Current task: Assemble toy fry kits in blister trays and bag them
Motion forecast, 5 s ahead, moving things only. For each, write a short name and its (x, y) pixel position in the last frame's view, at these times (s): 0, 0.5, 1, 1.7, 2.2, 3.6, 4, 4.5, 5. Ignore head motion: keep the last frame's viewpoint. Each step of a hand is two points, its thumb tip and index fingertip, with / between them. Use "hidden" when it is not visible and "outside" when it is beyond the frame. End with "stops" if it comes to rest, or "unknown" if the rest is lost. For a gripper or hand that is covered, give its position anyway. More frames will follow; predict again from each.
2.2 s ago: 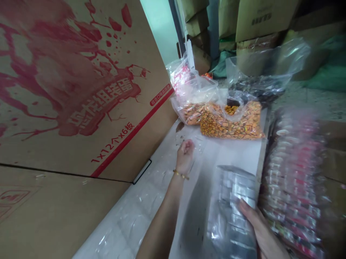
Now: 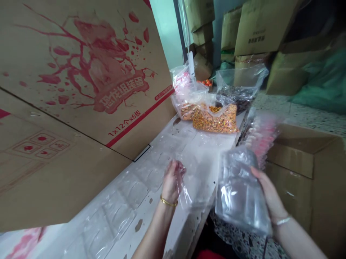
stack of clear blister trays: (242, 191) (213, 154) (211, 180) outside (227, 219) (207, 217) outside outside hidden
clear blister tray: (194, 186) (188, 162) (201, 172) stops
clear blister tray: hidden hidden hidden hidden (175, 218) (187, 194) stops
clear blister tray: hidden hidden hidden hidden hidden outside (167, 232) stops
left hand: (179, 160)/(180, 166) (184, 165)/(183, 169) (183, 179)/(183, 181) (172, 233)/(172, 243) (150, 211)/(154, 214) outside/(132, 257) outside outside outside
right hand: (244, 167)/(236, 170) (210, 138)/(207, 140) (204, 169)/(204, 161) (182, 239)/(180, 231) (224, 198)/(222, 193) (207, 205)/(207, 197) outside/(190, 238) outside unknown

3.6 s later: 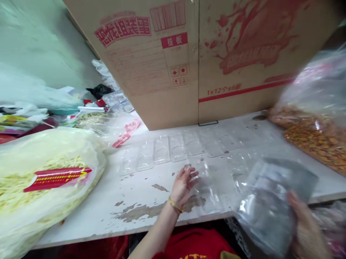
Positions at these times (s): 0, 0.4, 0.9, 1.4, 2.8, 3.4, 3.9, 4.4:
stack of clear blister trays: (275, 205) (239, 228) (187, 247) hidden (222, 236) (187, 236) (193, 233) (197, 232)
clear blister tray: (205, 187) (216, 181) stops
clear blister tray: hidden hidden hidden hidden hidden hidden (157, 235) (140, 201)
left hand: (191, 168)/(190, 171) (202, 190)/(202, 183) (190, 222)/(184, 225) (178, 172)/(180, 176) (162, 180)/(160, 178) (191, 232)/(185, 235) (143, 201)/(145, 210) (146, 197)/(148, 194)
right hand: (291, 197)/(284, 193) (242, 218)/(242, 200) (187, 230)/(192, 207) unknown

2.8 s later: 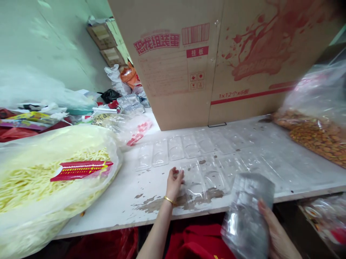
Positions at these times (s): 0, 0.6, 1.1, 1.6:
stack of clear blister trays: (248, 214) (221, 207) (223, 209) (225, 210)
clear blister tray: hidden hidden (192, 209) (167, 186)
left hand: (183, 170)/(179, 169) (226, 201)/(218, 207) (176, 181)/(177, 190) (173, 182)/(173, 180)
right hand: (257, 201)/(246, 197) (224, 212)/(218, 196) unknown

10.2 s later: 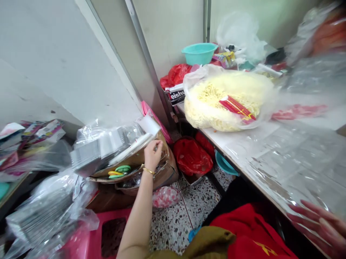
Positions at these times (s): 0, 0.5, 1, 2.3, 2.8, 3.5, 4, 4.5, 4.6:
large plastic bag of toy fries: (227, 99) (227, 99) (227, 99) (225, 99) (233, 94) (232, 80) (228, 70) (232, 50) (232, 50)
stack of red fry cartons: (238, 108) (238, 108) (238, 108) (238, 108) (238, 108) (232, 109) (232, 107) (238, 99) (240, 99)
left hand: (162, 143)/(163, 143) (220, 150)/(221, 152) (225, 105)/(224, 106) (214, 129)/(214, 129) (224, 118)/(223, 114) (223, 96)/(219, 98) (223, 99)/(220, 99) (224, 98)/(224, 98) (224, 97)/(224, 97)

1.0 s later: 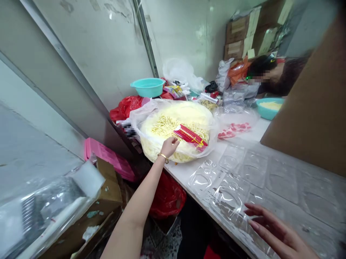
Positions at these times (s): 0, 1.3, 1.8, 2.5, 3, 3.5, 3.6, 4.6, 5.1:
large plastic bag of toy fries: (176, 129) (179, 133) (182, 133) (179, 120) (174, 115) (176, 106) stops
small bunch of yellow toy fries: hidden hidden hidden hidden hidden hidden hidden (161, 129) (171, 128)
left hand: (179, 142)/(179, 142) (175, 166)/(176, 165) (179, 158)/(178, 153) (178, 129)/(175, 131) (179, 131)/(177, 131) (179, 131)/(179, 131) (179, 130)/(179, 130) (162, 130)/(163, 130) (172, 128)/(171, 129)

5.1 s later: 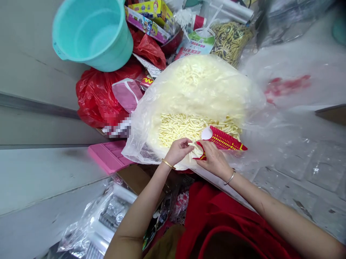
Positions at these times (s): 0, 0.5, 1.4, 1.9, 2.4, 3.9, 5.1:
red fry carton: (199, 151) (200, 149) (205, 154) (206, 151) (194, 148) (208, 148) (281, 150)
small bunch of yellow toy fries: (192, 145) (193, 143) (204, 155) (208, 150) hidden hidden hidden
small bunch of yellow toy fries: hidden hidden hidden (177, 136) (185, 136) (202, 142) hidden
left hand: (196, 148)/(193, 146) (196, 144)/(195, 142) (203, 158)/(204, 163) (181, 136)/(178, 141) (186, 138)/(185, 140) (202, 143)/(201, 143) (276, 150)/(274, 152)
right hand: (197, 157)/(196, 143) (197, 157)/(200, 141) (203, 161)/(201, 147) (203, 158)/(208, 141) (193, 155)/(196, 140) (204, 155)/(209, 139) (278, 160)/(300, 150)

